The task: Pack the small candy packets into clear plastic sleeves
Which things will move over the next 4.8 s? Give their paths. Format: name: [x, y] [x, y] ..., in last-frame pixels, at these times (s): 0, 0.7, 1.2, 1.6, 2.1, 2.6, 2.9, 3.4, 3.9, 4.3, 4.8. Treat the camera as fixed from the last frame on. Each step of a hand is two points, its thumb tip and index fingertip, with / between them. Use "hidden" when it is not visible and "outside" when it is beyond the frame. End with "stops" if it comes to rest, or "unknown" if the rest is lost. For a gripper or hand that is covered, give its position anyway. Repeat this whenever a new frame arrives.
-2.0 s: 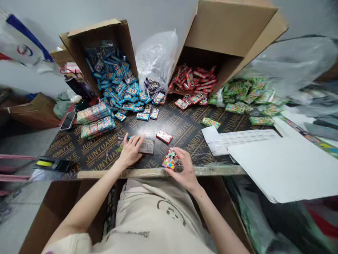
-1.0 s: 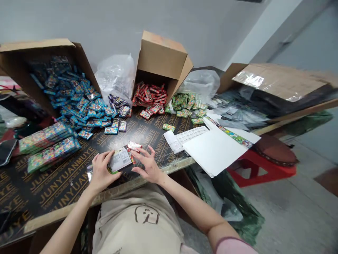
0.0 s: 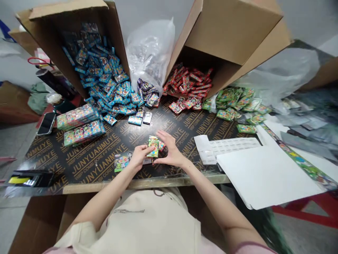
clear printed plastic sleeve: [128, 161] [136, 157] [139, 155] [141, 162] [142, 164] [142, 166] [141, 167] [141, 170] [137, 160] [136, 159] [138, 157]
red candy packet: [148, 161] [150, 158] [154, 155] [154, 163] [157, 166] [157, 168] [156, 168] [157, 171] hidden hidden hidden
green candy packet: [153, 146] [157, 161] [163, 155] [164, 167] [164, 167] [164, 167] [164, 167] [164, 167] [165, 162] [162, 157] [156, 158]
left hand: [155, 146]/[153, 151] [140, 167]/[142, 141] [143, 166]/[143, 138] [144, 173]/[145, 141] [146, 176]/[148, 144] [145, 178]/[147, 145] [145, 178]/[145, 145] [146, 182]/[146, 151] [142, 169]/[139, 143] [142, 169]/[140, 145] [143, 167]/[140, 138]
right hand: [154, 158]/[155, 134] [157, 171]/[155, 148] [157, 163]/[154, 141] [156, 174]/[148, 148] [159, 177]/[149, 153] [158, 181]/[148, 154] [158, 180]/[147, 156] [158, 183]/[148, 161] [160, 158]/[163, 138] [162, 164]/[163, 146] [158, 169]/[154, 148]

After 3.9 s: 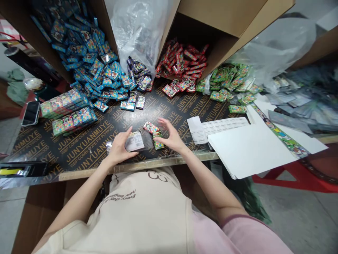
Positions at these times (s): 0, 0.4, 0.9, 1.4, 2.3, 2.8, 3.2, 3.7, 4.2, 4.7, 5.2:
clear printed plastic sleeve: [131, 143] [131, 144] [131, 141] [129, 137] [139, 145] [141, 146] [149, 148] [147, 146] [141, 154] stops
green candy packet: [158, 141] [156, 139] [149, 138] [143, 131] [138, 130] hidden hidden hidden hidden hidden hidden
small white sticker sheet: [196, 130] [196, 130] [196, 130] [196, 130] [196, 130] [196, 130] [196, 130] [198, 130] [166, 140] [158, 136] [157, 129]
left hand: [137, 152]/[132, 127] [137, 153]/[134, 129] [138, 150]/[133, 122] [140, 146]/[132, 118] [133, 129]/[134, 124] [140, 129]/[138, 127] [141, 135]/[141, 134] [139, 128]/[140, 129] [162, 148]/[165, 131] [155, 136]/[153, 137] [149, 137]/[148, 136]
right hand: [154, 140]/[156, 121] [157, 146]/[157, 129] [152, 150]/[148, 130] [149, 141]/[147, 120] [149, 125]/[150, 117] [144, 126]/[145, 126] [148, 127]/[147, 130] [201, 132]/[210, 125] [171, 138]/[164, 121] [160, 135]/[159, 127] [163, 133]/[165, 113]

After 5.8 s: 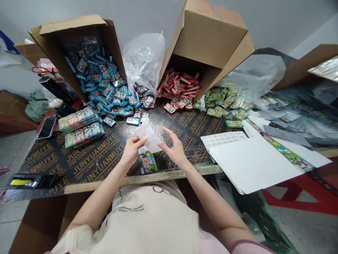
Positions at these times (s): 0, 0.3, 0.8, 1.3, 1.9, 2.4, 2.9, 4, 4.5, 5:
clear printed plastic sleeve: [147, 160] [147, 160] [147, 160] [147, 160] [147, 160] [147, 156] [148, 156] [160, 165] [162, 154] [165, 139]
small white sticker sheet: [149, 136] [152, 144] [158, 152] [157, 153] [165, 149] [170, 156] [206, 145] stops
left hand: [149, 138]/[149, 139] [149, 142]/[142, 135] [153, 148]/[150, 152] [155, 149]/[153, 149] [156, 139]/[154, 145] [147, 144]/[146, 139] [145, 141]/[145, 141] unknown
right hand: [157, 142]/[161, 128] [157, 145]/[155, 139] [159, 144]/[158, 146] [157, 146]/[153, 132] [157, 140]/[154, 130] [165, 146]/[164, 130] [151, 134]/[153, 136] [143, 141]/[148, 135] [141, 136]/[148, 131] [164, 144]/[167, 136]

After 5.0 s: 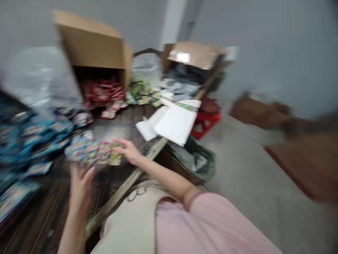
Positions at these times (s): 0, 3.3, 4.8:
clear printed plastic sleeve: [94, 152] outside outside
small white sticker sheet: [146, 131] [140, 120] [128, 146]
left hand: [98, 164]/[93, 158] [117, 159]/[112, 152] [128, 151]/[118, 145]
right hand: [111, 153]/[111, 143] [146, 124]/[145, 125] [162, 135]/[164, 128]

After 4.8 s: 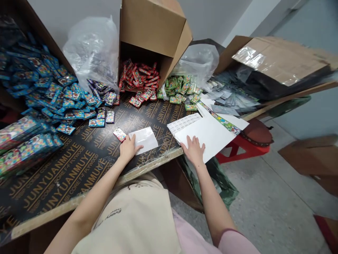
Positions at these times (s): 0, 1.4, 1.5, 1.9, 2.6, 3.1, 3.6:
green candy packet: [191, 107] [191, 107] [188, 105] [190, 99] [179, 115] stops
left hand: [141, 145]/[134, 135] [133, 138]/[128, 127] [133, 138]/[127, 127] [132, 137]/[127, 126] [132, 136]/[124, 126] [131, 135]/[124, 125] [168, 119]/[168, 110]
right hand: [183, 143]/[189, 137] [175, 114]/[180, 107] [181, 108]/[189, 103] [175, 99]/[184, 97] [194, 112]/[200, 107] [211, 108]/[219, 107] [207, 113]/[212, 113]

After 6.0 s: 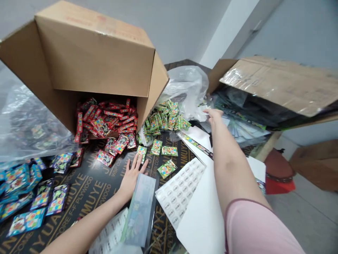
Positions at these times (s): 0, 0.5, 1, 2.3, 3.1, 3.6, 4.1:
clear printed plastic sleeve: [139, 210] [139, 210] [127, 209] outside outside hidden hidden
bunch of printed plastic sleeves: [232, 121] [212, 152] [163, 190] [157, 190] [157, 190] hidden hidden
left hand: [144, 172]/[148, 160] [145, 173]/[147, 161] [116, 178]/[121, 182] unknown
right hand: [202, 102]/[205, 101] [226, 157]/[228, 161] [179, 209]/[184, 189] unknown

